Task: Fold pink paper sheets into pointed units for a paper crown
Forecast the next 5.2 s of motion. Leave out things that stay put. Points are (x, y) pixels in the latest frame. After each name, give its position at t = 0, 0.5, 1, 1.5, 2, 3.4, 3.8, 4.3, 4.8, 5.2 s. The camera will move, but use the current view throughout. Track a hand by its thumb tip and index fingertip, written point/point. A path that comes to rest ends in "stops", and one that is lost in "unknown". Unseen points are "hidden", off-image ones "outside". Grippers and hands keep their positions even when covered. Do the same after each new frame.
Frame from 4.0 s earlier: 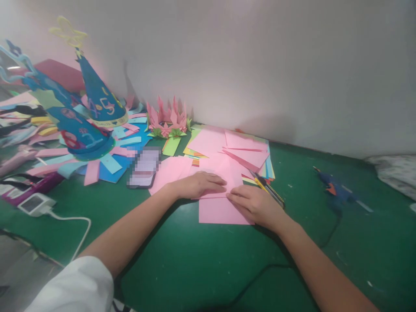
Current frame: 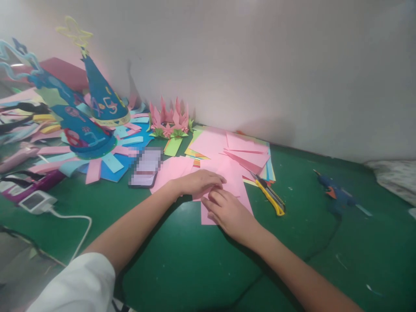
yellow utility knife: (270, 195) (270, 195) (270, 195) (270, 195) (270, 195) (267, 175) (258, 182) (265, 190) (268, 195) (270, 198)
left hand: (217, 187)/(223, 191) (219, 189)/(223, 192) (219, 196)/(223, 192) (218, 199)/(228, 193) (218, 191)/(228, 192) (214, 196)/(225, 181) (214, 197)/(219, 189) (214, 197)/(223, 180) (223, 189)/(230, 192) (224, 189)/(228, 192)
right hand: (209, 212)/(202, 201) (218, 211)/(213, 203) (243, 204)/(236, 201) (238, 206)/(232, 202) (196, 213)/(192, 209) (279, 189)/(269, 175) (274, 192)/(257, 181) (269, 194)/(253, 187) (254, 197)/(244, 193) (258, 197)/(244, 195)

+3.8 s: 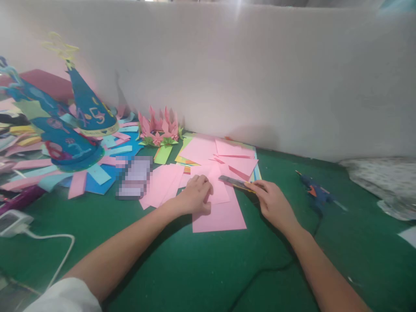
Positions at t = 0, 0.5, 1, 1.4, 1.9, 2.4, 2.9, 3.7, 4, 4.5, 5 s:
yellow utility knife: (246, 185) (252, 193) (254, 198) (256, 200) (256, 201) (252, 203) (248, 207) (236, 209) (234, 210) (224, 212) (217, 215)
left hand: (205, 203)/(210, 194) (205, 203)/(213, 186) (213, 195)/(220, 197) (214, 194)/(219, 197) (207, 193)/(219, 197) (208, 193)/(218, 197) (209, 193)/(218, 197) (211, 193)/(218, 196) (212, 193)/(217, 195) (211, 192)/(217, 196) (209, 203)/(215, 198)
right hand: (261, 194)/(246, 184) (257, 196)/(242, 191) (243, 201)/(234, 197) (247, 201)/(234, 199) (245, 203)/(233, 200) (245, 204)/(232, 202) (241, 205)/(228, 204) (231, 209)/(221, 205) (227, 211)/(217, 207) (219, 211)/(209, 207) (217, 219)/(204, 215)

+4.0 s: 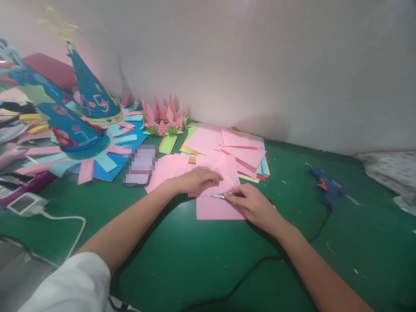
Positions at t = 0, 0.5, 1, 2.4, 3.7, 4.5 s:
yellow utility knife: (239, 200) (229, 202) (222, 205) (227, 203) (227, 203) (252, 166)
square pink paper piece: (216, 174) (216, 174) (216, 174) (216, 175) (170, 171) (170, 171)
long pink paper sheet: (222, 203) (222, 203) (222, 203) (222, 203) (220, 189) (219, 190)
left hand: (217, 183)/(222, 185) (216, 183)/(222, 186) (214, 193)/(220, 188) (213, 183)/(219, 165) (205, 182)/(207, 168) (207, 183)/(208, 161)
right hand: (232, 201)/(222, 197) (224, 201)/(214, 197) (222, 208)/(209, 204) (231, 171)/(236, 159) (230, 181)/(231, 174) (253, 173)/(255, 168)

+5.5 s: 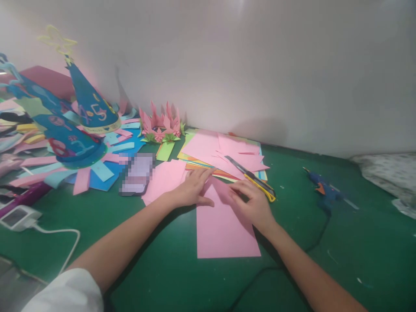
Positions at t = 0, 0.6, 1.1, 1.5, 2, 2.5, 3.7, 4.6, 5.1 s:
left hand: (213, 205)/(218, 170) (207, 216)/(208, 196) (212, 226)/(211, 189) (210, 229)/(210, 191) stops
right hand: (232, 192)/(226, 187) (219, 207)/(209, 200) (214, 214)/(205, 207) (216, 216)/(205, 209) (219, 218)/(205, 212) (217, 223)/(204, 213) stops

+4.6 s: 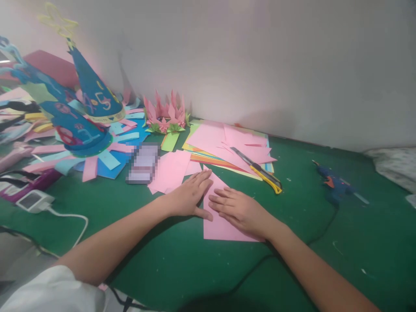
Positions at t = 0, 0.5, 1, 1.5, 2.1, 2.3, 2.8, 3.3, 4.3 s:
left hand: (214, 222)/(213, 186) (216, 220)/(213, 184) (218, 217)/(212, 184) (218, 217)/(211, 184) (218, 217)/(211, 184) (218, 218)/(211, 185) (218, 218)/(210, 186) (218, 218)/(210, 186) (220, 217)/(209, 176)

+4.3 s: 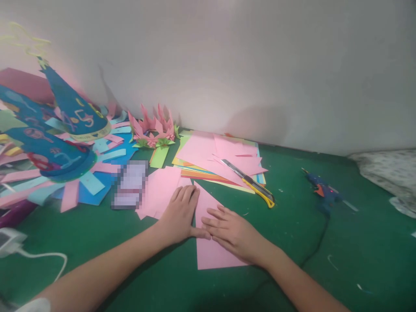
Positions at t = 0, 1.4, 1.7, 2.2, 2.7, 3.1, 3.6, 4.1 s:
left hand: (214, 239)/(201, 193) (207, 236)/(203, 195) (207, 237)/(204, 196) (207, 239)/(207, 194) (206, 225)/(206, 194) (207, 227)/(205, 191) (208, 227)/(204, 192) (210, 207)/(210, 196)
right hand: (213, 236)/(201, 227) (214, 236)/(200, 228) (214, 236)/(200, 227) (215, 235)/(201, 228) (216, 233)/(203, 229) (215, 203)/(206, 195) (221, 205)/(208, 195) (218, 203)/(213, 199)

